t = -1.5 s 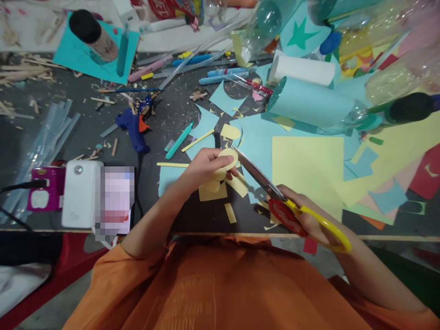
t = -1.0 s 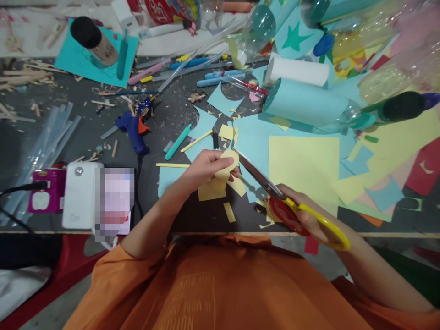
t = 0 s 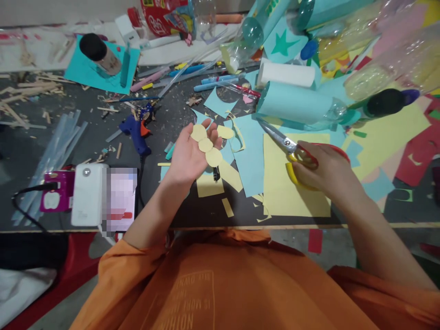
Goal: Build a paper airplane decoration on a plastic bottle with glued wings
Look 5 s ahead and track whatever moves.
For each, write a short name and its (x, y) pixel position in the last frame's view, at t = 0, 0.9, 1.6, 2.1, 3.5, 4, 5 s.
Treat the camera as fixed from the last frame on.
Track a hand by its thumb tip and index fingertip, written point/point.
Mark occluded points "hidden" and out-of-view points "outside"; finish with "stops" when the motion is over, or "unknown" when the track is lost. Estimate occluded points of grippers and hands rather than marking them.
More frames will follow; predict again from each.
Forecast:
yellow paper propeller cutout: (206, 145) (234, 138) (234, 143) (232, 140) (243, 135) (231, 148) (227, 148)
plastic bottle wrapped in light blue paper: (304, 106) (304, 106) (304, 106) (304, 106) (304, 106) (304, 106) (348, 76)
black marker pen: (216, 171) (216, 171) (216, 171) (216, 171) (205, 135) (193, 151) (193, 151)
left hand: (195, 123)/(209, 121) (223, 140)/(221, 138) (229, 149)/(225, 146) (227, 148)/(221, 141) (204, 149)/(202, 155) (229, 153)/(220, 161) (136, 141)/(129, 137)
right hand: (296, 161)/(293, 149) (243, 130)/(251, 140) (236, 139)/(241, 150) (237, 138)/(242, 149) (245, 129)/(248, 141) (271, 127)/(272, 117) (307, 115)/(316, 95)

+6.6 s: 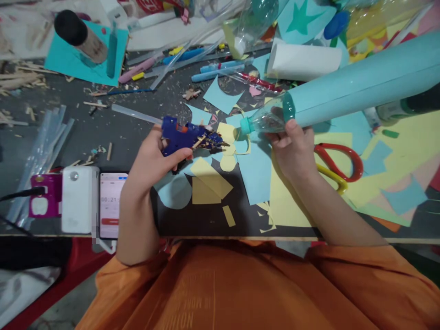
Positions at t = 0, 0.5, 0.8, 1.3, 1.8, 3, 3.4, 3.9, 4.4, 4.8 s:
yellow paper propeller cutout: (228, 152) (228, 152) (228, 152) (228, 152) (228, 152) (228, 152) (228, 152) (228, 148) (225, 125) (220, 130)
plastic bottle wrapped in light blue paper: (344, 92) (346, 90) (348, 89) (337, 97) (334, 97) (338, 95) (340, 93) (362, 97) (363, 98) (352, 112)
blue hot glue gun: (186, 137) (190, 139) (191, 140) (192, 141) (192, 140) (130, 114) (125, 126) (124, 129) stops
left hand: (196, 146)/(179, 135) (196, 151)/(184, 135) (195, 152)/(183, 140) (197, 153)/(183, 139) (196, 153)/(184, 138) (145, 123)/(125, 114) (122, 124)/(121, 126) (223, 138)/(223, 130) (219, 119)/(204, 122) (212, 127)/(201, 137)
right hand: (287, 122)/(283, 109) (284, 121)/(283, 110) (282, 121)/(284, 105) (256, 138)/(275, 112) (258, 137)/(278, 110) (257, 138)/(280, 110) (261, 135)/(282, 110) (283, 122)/(295, 112) (297, 118)/(297, 112) (289, 134)/(285, 120)

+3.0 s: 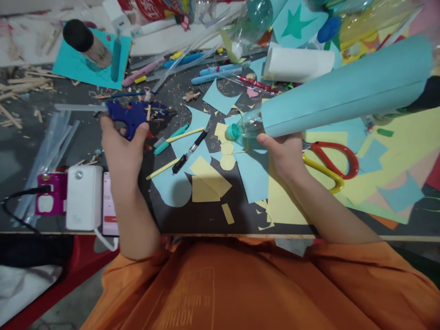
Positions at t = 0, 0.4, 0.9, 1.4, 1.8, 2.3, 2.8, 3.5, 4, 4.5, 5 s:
yellow paper propeller cutout: (228, 149) (228, 149) (227, 148) (223, 125) (218, 130) (213, 132) (215, 135) (222, 134) (217, 136) stops
plastic bottle wrapped in light blue paper: (330, 95) (332, 93) (354, 97) (355, 98) (341, 111) (320, 115) (320, 115) (326, 114) (323, 124) (325, 123) (327, 122)
blue hot glue gun: (133, 115) (129, 126) (127, 130) stops
left hand: (147, 124)/(128, 116) (126, 125)/(124, 127) (222, 138)/(222, 131) (217, 120)/(203, 122) (210, 127)/(200, 137) (213, 136)/(205, 144) (219, 135)/(206, 146) (206, 125)/(211, 136) (212, 125)/(208, 141) (216, 134)/(209, 137) (221, 136)/(212, 135)
right hand: (254, 137)/(276, 110) (258, 134)/(278, 110) (278, 122)/(291, 113) (291, 118)/(292, 112) (283, 133)/(280, 120) (264, 139)/(265, 125) (262, 139)/(263, 121) (262, 142)/(268, 116) (252, 156)/(259, 134) (253, 154)/(259, 134) (252, 154)/(258, 130)

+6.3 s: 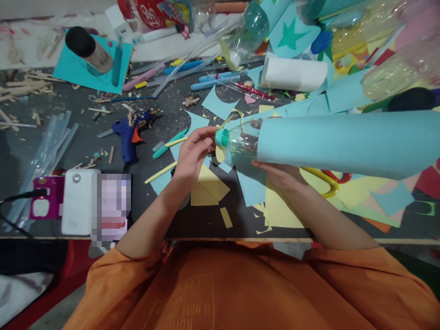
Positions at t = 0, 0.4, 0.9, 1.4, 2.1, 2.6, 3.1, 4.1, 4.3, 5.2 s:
yellow paper propeller cutout: (219, 145) (235, 125) (238, 126) (237, 129) (227, 130) (229, 133) (225, 135) (215, 139) (212, 139) (211, 125)
plastic bottle wrapped in light blue paper: (327, 142) (309, 120) (295, 122) (295, 122) (309, 122) (314, 122) (315, 124) (313, 129) (305, 125) (309, 144)
left hand: (211, 138)/(216, 132) (222, 158)/(234, 129) (232, 169)/(242, 130) (229, 166)/(237, 129) (234, 164)/(240, 129) (235, 171)/(236, 129) (227, 162)/(233, 125) (214, 139)/(210, 130) (212, 140)/(206, 127) (213, 144)/(221, 129)
right hand: (256, 161)/(256, 158) (278, 141)/(277, 149) (280, 138)/(262, 137) (278, 139)/(266, 141) (266, 143)/(267, 135) (267, 143)/(267, 132) (263, 147)/(264, 126) (251, 160)/(252, 126) (261, 157)/(250, 127) (256, 159)/(253, 152)

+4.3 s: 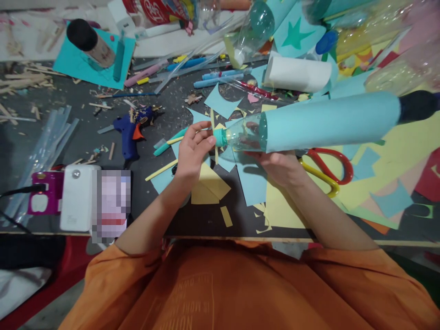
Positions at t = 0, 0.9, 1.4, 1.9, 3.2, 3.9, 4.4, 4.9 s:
yellow paper propeller cutout: (214, 137) (214, 123) (209, 124) (207, 124) (246, 209) (237, 196) (242, 208) (230, 207)
plastic bottle wrapped in light blue paper: (309, 125) (311, 144) (302, 138) (297, 137) (236, 145) (215, 138) stops
left hand: (214, 138)/(208, 125) (216, 142)/(223, 127) (215, 136)/(223, 126) (213, 136)/(222, 127) (237, 154)/(231, 127) (218, 141)/(223, 129) (195, 131)/(228, 139) unknown
right hand: (264, 156)/(253, 126) (258, 158)/(255, 151) (259, 156)/(257, 127) (260, 152)/(254, 123) (248, 152)/(230, 146) (224, 188)/(224, 161) (242, 168)/(216, 176) (231, 177)/(216, 167)

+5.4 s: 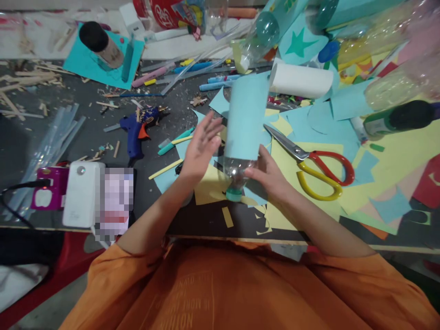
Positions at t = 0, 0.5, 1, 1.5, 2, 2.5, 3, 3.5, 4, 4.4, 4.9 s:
yellow paper propeller cutout: (234, 197) (251, 185) (249, 185) (248, 189) (239, 218) (239, 213) (239, 212) (235, 212) stops
plastic bottle wrapped in light blue paper: (244, 131) (272, 117) (263, 122) (257, 126) (233, 161) (233, 151) (236, 152) (233, 156) stops
small rounded yellow paper fin: hidden (228, 135) (228, 135) (225, 134) (225, 111) (218, 110) (227, 108) (230, 108) (235, 108) stops
left hand: (221, 136)/(216, 115) (210, 146)/(216, 142) (222, 138)/(227, 138) (221, 131)/(220, 134) (222, 106)/(219, 112) (219, 99)/(220, 110) (236, 95)/(229, 108) (233, 101)/(232, 110) (235, 103)/(236, 113) (235, 102)/(236, 111) (242, 99)/(236, 112)
right hand: (239, 170)/(242, 146) (265, 145)/(268, 128) (263, 146)/(265, 128) (258, 152)/(264, 119) (235, 180)/(234, 143) (232, 180)/(236, 143) (237, 166)/(246, 140) (239, 114)/(244, 116) (235, 107)/(235, 114) (233, 106)/(239, 118) (232, 106)/(240, 117)

